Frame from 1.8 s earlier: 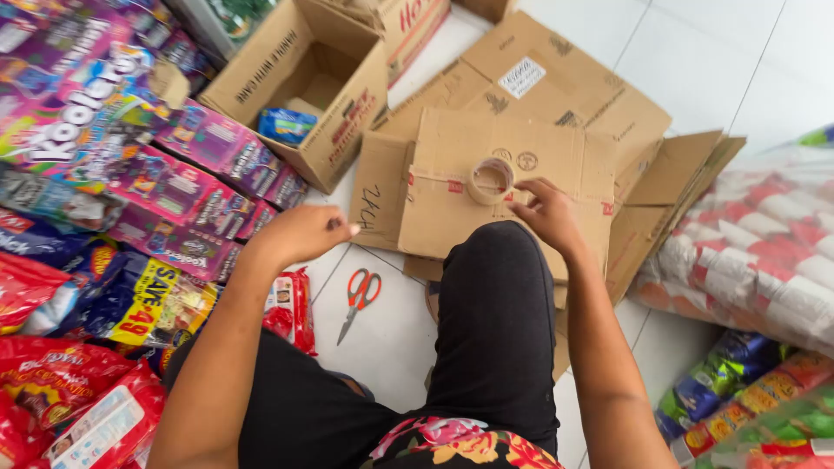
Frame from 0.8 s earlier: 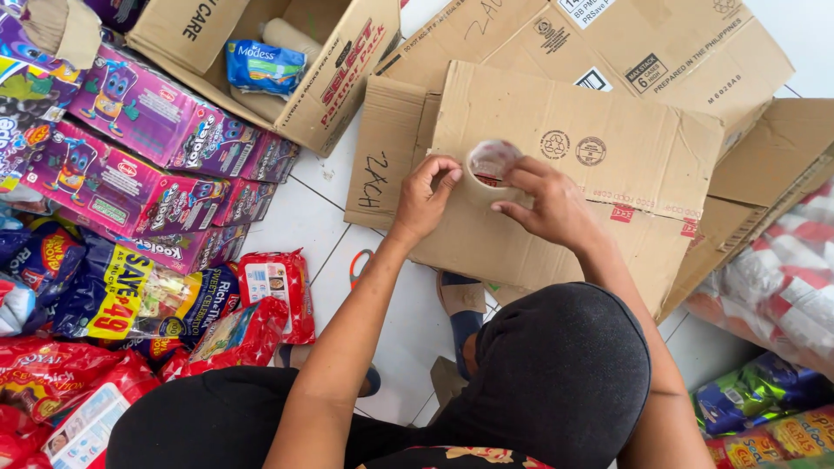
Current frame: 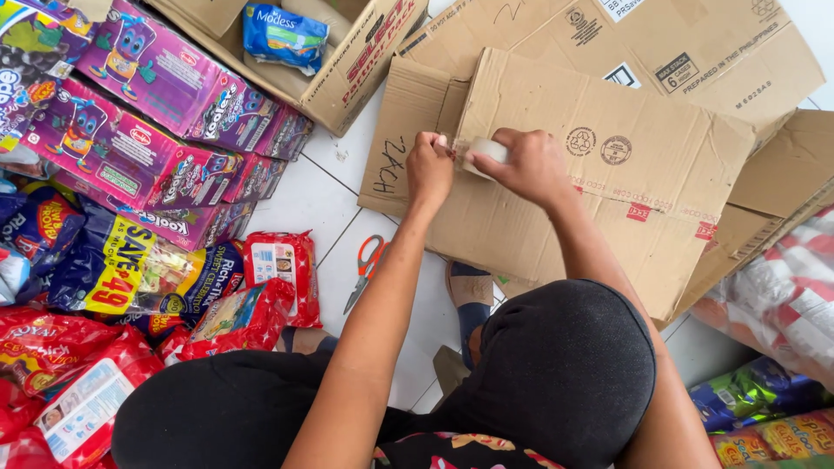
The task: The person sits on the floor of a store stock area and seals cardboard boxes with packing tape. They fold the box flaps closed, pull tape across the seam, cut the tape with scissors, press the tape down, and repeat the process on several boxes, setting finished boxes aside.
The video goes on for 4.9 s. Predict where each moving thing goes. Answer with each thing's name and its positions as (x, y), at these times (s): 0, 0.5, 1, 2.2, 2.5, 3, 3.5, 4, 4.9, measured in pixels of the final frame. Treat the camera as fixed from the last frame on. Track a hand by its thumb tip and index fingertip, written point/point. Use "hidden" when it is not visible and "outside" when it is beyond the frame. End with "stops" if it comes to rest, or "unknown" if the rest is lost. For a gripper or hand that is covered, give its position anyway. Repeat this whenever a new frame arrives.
roll of clear packing tape: (485, 156) (502, 160) (497, 163) (661, 218) (700, 241) (699, 242) (694, 237) (701, 251) (701, 251)
left hand: (437, 135)/(436, 139) (422, 137)/(420, 137) (447, 148)/(442, 146) (452, 140)/(446, 148) (455, 141)/(448, 147) (451, 141)/(444, 153) (487, 160)/(458, 124) (509, 201)/(511, 166) (355, 285)/(347, 290)
right hand: (478, 153)/(502, 152) (492, 164)/(512, 155) (485, 169)/(505, 161) (656, 203)/(679, 212) (708, 215)/(724, 231) (700, 227)/(716, 254) (713, 230)/(738, 213) (603, 233)/(622, 205) (630, 256)/(681, 242)

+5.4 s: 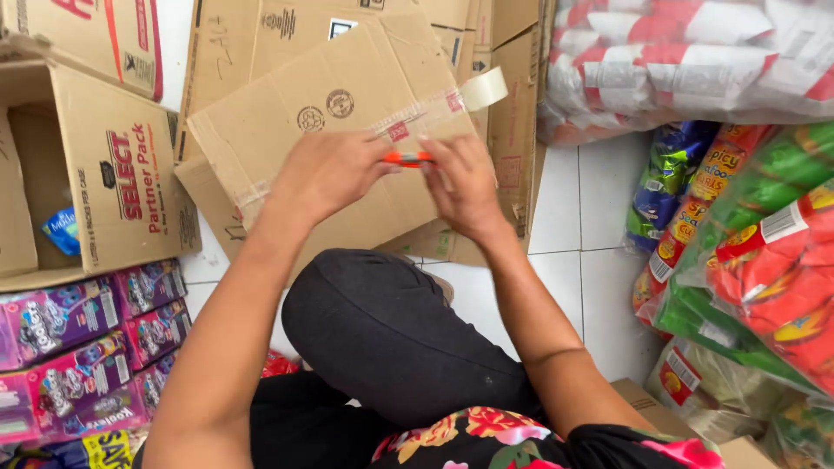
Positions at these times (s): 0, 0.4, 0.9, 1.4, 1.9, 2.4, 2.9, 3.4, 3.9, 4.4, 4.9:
roll of clear packing tape: (483, 89) (499, 69) (507, 100) (504, 103) (509, 102) (534, 62) (270, 161) (298, 183) (334, 175) (363, 173) (337, 195)
orange-handled scissors: (408, 159) (574, 144) (579, 140) (597, 102) (608, 103) (586, 130) (500, 104) (417, 136) (216, 237) (129, 306) (143, 273)
cardboard box with red tape marks: (336, 143) (336, 143) (336, 143) (336, 143) (336, 143) (336, 143) (336, 143) (360, 184) (323, 198) stops
left hand: (393, 165)/(380, 160) (510, 146)/(515, 124) (523, 95)/(519, 76) (522, 87)/(509, 89) (530, 78)/(515, 81) (542, 53)/(529, 57) (260, 195)/(278, 184) (271, 223)/(292, 223) (282, 201)/(301, 203) (312, 201)/(344, 207) (292, 212)/(304, 206)
right hand: (424, 170)/(421, 139) (514, 196)/(506, 158) (545, 182)/(524, 179) (547, 145)/(514, 144) (543, 152)/(515, 150) (524, 163)/(506, 172) (448, 150)/(479, 115) (450, 144)/(484, 115) (378, 162)/(382, 108) (366, 195)/(354, 135) (364, 192)/(356, 143)

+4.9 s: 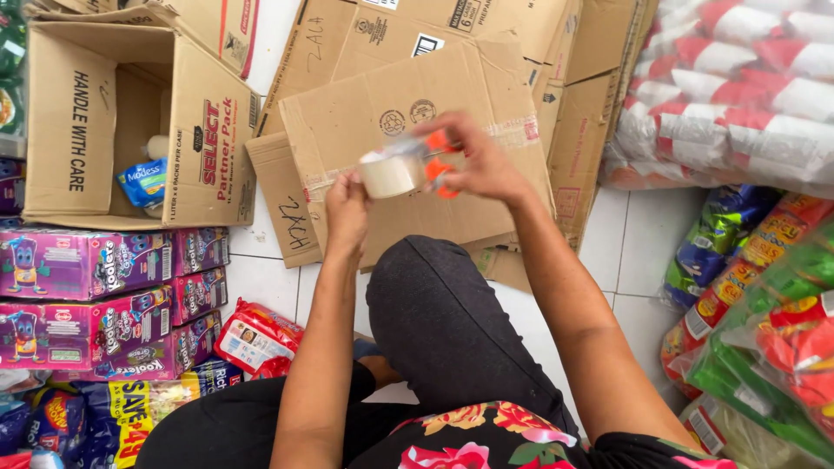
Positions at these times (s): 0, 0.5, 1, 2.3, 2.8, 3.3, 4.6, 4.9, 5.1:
roll of clear packing tape: (392, 171) (277, 160) (211, 77) (313, 80) (327, 121) (316, 170) (144, 76) (115, 96) (174, 110)
orange-handled scissors: (427, 156) (550, 108) outside hidden hidden (511, 122) hidden hidden (634, 12)
cardboard box with red tape marks: (417, 154) (420, 139) (435, 40) outside outside hidden hidden hidden hidden
cardboard box with barcode labels: (410, 29) (410, 29) (410, 29) (410, 29) (410, 29) (418, 55) hidden outside (481, 46)
left hand: (356, 176)/(367, 173) (275, 176)/(276, 165) (230, 91)/(238, 78) (284, 85)/(295, 65) (298, 127)/(307, 126) (299, 176)/(306, 173) (135, 104)/(116, 71) (140, 123)/(142, 91) (180, 124)/(185, 73)
right hand: (438, 167)/(445, 119) (546, 88)/(543, 99) (656, 23)/(637, 24) unknown

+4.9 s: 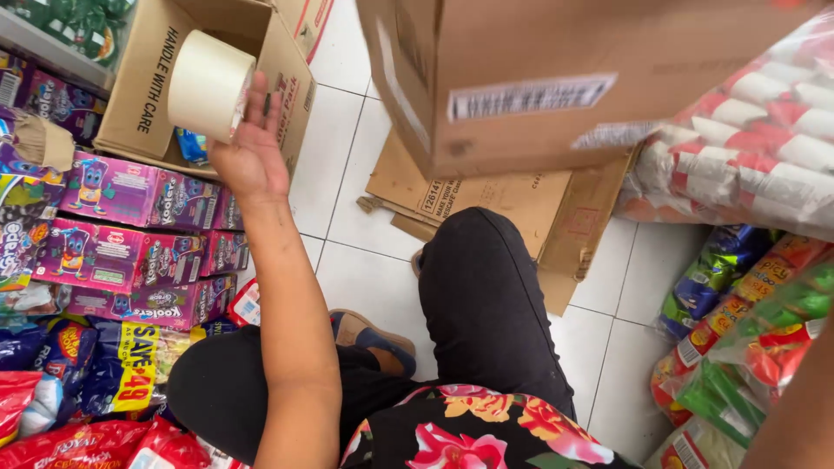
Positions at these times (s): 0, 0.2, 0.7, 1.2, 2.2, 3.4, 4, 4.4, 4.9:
roll of clear packing tape: (211, 86) (259, 109) (335, 106) (355, 111) (376, 167) (291, 61) (341, 77) (386, 116) (419, 129)
orange-handled scissors: hidden (666, 116) (721, 78) (728, 62) hidden (541, 118) (541, 114) (624, 116) (484, 150)
cardboard box with barcode labels: (534, 78) (534, 118) (524, 148) (536, 128) (489, 129) (490, 129) (501, 126) (498, 146) (503, 150)
left hand: (224, 113)/(233, 88) (261, 121)/(277, 82) (331, 106)/(346, 66) (366, 114)/(380, 77) (365, 161)/(381, 147) (327, 80)/(331, 64) (355, 89)/(361, 74) (365, 118)/(373, 105) (389, 123)/(392, 121)
right hand: (699, 73)/(703, 34) (686, 122)/(684, 74) (677, 121)/(708, 83) (697, 66)/(721, 55) unknown

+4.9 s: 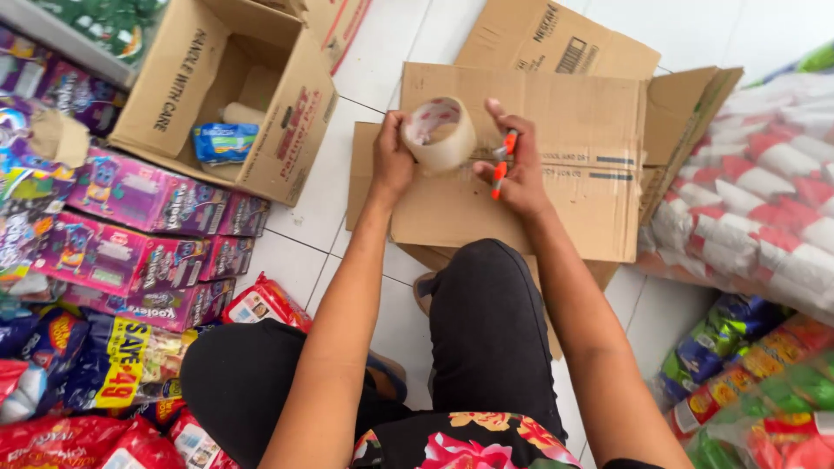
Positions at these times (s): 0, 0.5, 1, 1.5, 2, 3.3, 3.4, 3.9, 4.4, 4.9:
roll of clear packing tape: (438, 134) (457, 140) (458, 143) (437, 145) (433, 145) (503, 178) (506, 178) (646, 142) (658, 160) (648, 174)
orange-handled scissors: (503, 159) (510, 101) (489, 111) (426, 100) (434, 100) (524, 209) (517, 212) (682, 121) (661, 132) (660, 140)
left hand: (409, 126)/(412, 124) (416, 131)/(418, 133) (379, 140)/(384, 144) (379, 149)/(386, 153) (400, 138)/(396, 127) (401, 134)/(403, 138) (401, 134)/(404, 138) (403, 134)/(405, 141) (409, 136)/(398, 127) (408, 142)/(394, 113)
right hand: (474, 168)/(502, 122) (472, 128)/(486, 92) (456, 121)/(478, 99) (417, 126)/(441, 90) (426, 126)/(451, 91) (519, 207)/(522, 178) (526, 212)/(524, 183) (639, 138)/(687, 113) (639, 153)/(690, 135) (635, 171)/(691, 144)

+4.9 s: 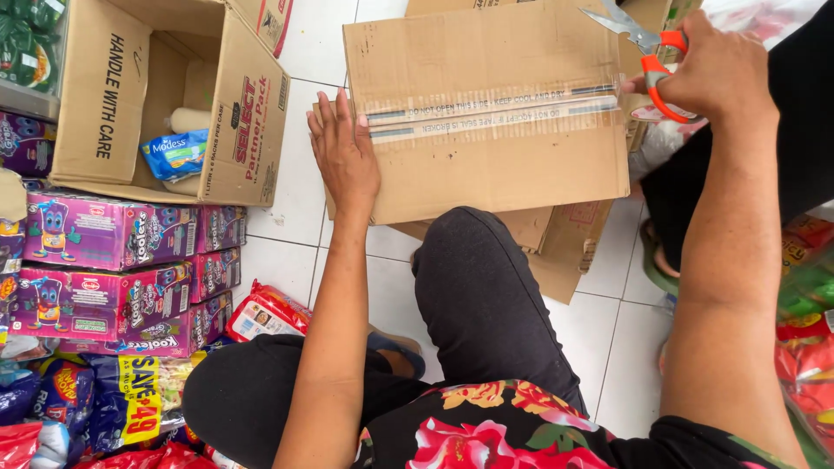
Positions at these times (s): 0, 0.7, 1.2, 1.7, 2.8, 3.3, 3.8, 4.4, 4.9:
roll of clear packing tape: (641, 94) (640, 103) (643, 93) (580, 126) (579, 138) (574, 144) (583, 143) (662, 68) (576, 7)
orange-handled scissors: (649, 50) (633, 54) (689, 76) (612, 105) (602, 205) (596, 180) (589, 181) (626, 189) (613, 107)
cardboard box with barcode labels: (485, 111) (485, 111) (481, 107) (449, 112) (437, 121) stops
left hand: (363, 120)/(339, 91) (511, 144)/(476, 88) (609, 168)/(605, 77) (561, 174)/(557, 99) (597, 132)/(580, 102) (592, 137)/(576, 107) (600, 139)/(576, 110) (662, 63)/(630, 55) outside
right hand: (625, 93)/(687, 46) (611, 94)/(654, 58) (646, 78)/(665, 58) (583, 112)/(606, 96) (622, 194)/(568, 217) (619, 161)/(562, 198) (600, 168)/(562, 205) (598, 189)/(612, 173) (590, 99)/(590, 99)

